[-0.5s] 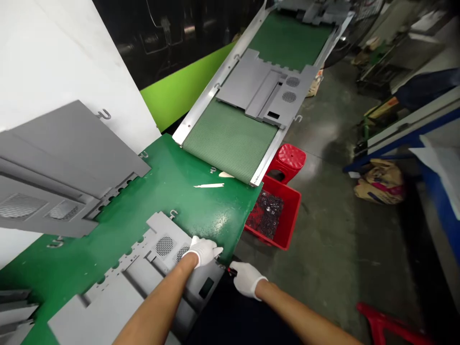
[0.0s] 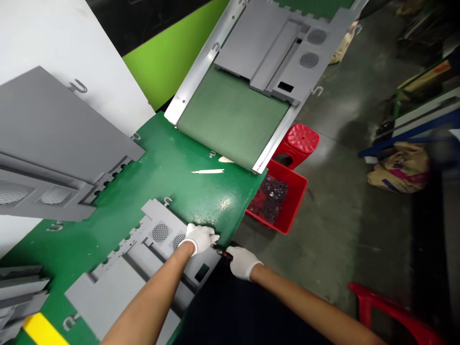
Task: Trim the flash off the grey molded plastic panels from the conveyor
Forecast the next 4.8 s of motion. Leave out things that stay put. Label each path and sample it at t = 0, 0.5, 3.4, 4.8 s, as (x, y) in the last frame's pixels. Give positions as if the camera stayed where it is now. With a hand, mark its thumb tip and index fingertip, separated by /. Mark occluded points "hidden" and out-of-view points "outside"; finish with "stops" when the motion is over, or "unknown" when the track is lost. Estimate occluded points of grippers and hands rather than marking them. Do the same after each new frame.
side cutters with black and red handles: (225, 254) (223, 254) (226, 249) (175, 210)
left hand: (221, 236)/(210, 243) (221, 236)/(211, 243) (219, 231)/(214, 235) (171, 197)/(168, 205)
right hand: (235, 264)/(229, 260) (228, 261)/(228, 259) (231, 255)/(232, 256) (169, 210)/(182, 222)

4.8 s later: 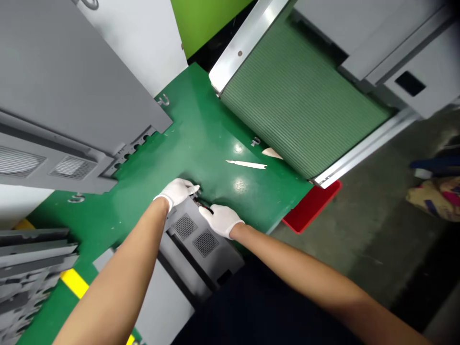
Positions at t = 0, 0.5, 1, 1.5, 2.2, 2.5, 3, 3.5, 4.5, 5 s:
grey molded plastic panel: (172, 268) (169, 264) (169, 265) (170, 266) (171, 264) (171, 265) (171, 265) (171, 265) (186, 252) (185, 257)
side cutters with black and red handles: (204, 205) (202, 205) (202, 203) (203, 204) (202, 200) (202, 199) (200, 201) (200, 200) (278, 251) (275, 242)
left hand: (201, 188)/(195, 194) (201, 188)/(195, 194) (199, 188)/(195, 194) (200, 188)/(195, 194) (195, 191)/(195, 193) (194, 191)/(194, 192) (192, 190)/(193, 191) (197, 189)/(196, 190) (206, 258)/(211, 242) unknown

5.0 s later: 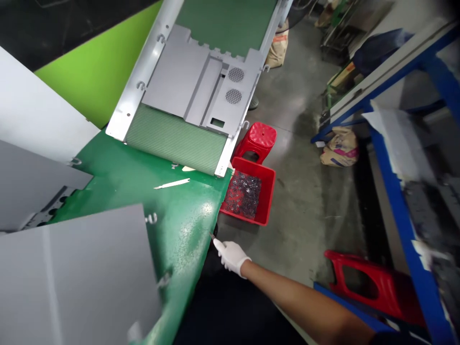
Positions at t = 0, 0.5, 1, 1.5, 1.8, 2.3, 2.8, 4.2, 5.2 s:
grey molded plastic panel: (116, 299) (116, 305) (116, 312) (104, 314) (103, 317) (99, 325) (99, 327) hidden (97, 315)
side cutters with black and red handles: (215, 240) (208, 251) (187, 248) (186, 247) (186, 246) (180, 250) (183, 253) (190, 249) (128, 248)
right hand: (216, 239)/(218, 257) (207, 252)/(217, 262) (184, 252)/(198, 254) (182, 252)/(197, 252) (182, 252)/(197, 250) (176, 255)/(193, 256) (177, 258)/(194, 257) (185, 247)/(198, 259) (121, 251)/(143, 254)

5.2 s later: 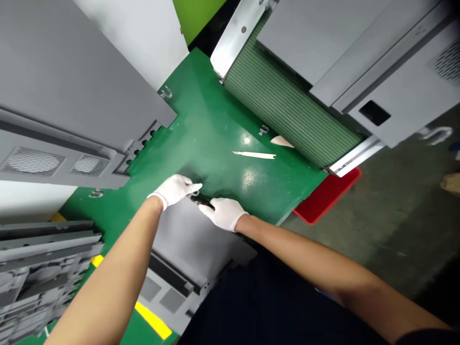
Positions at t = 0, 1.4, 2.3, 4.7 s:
side cutters with black and red handles: (203, 202) (204, 200) (203, 198) (242, 193)
right hand: (201, 207)/(212, 211) (201, 208)/(213, 207) (200, 205)/(213, 206) (246, 167)/(250, 162)

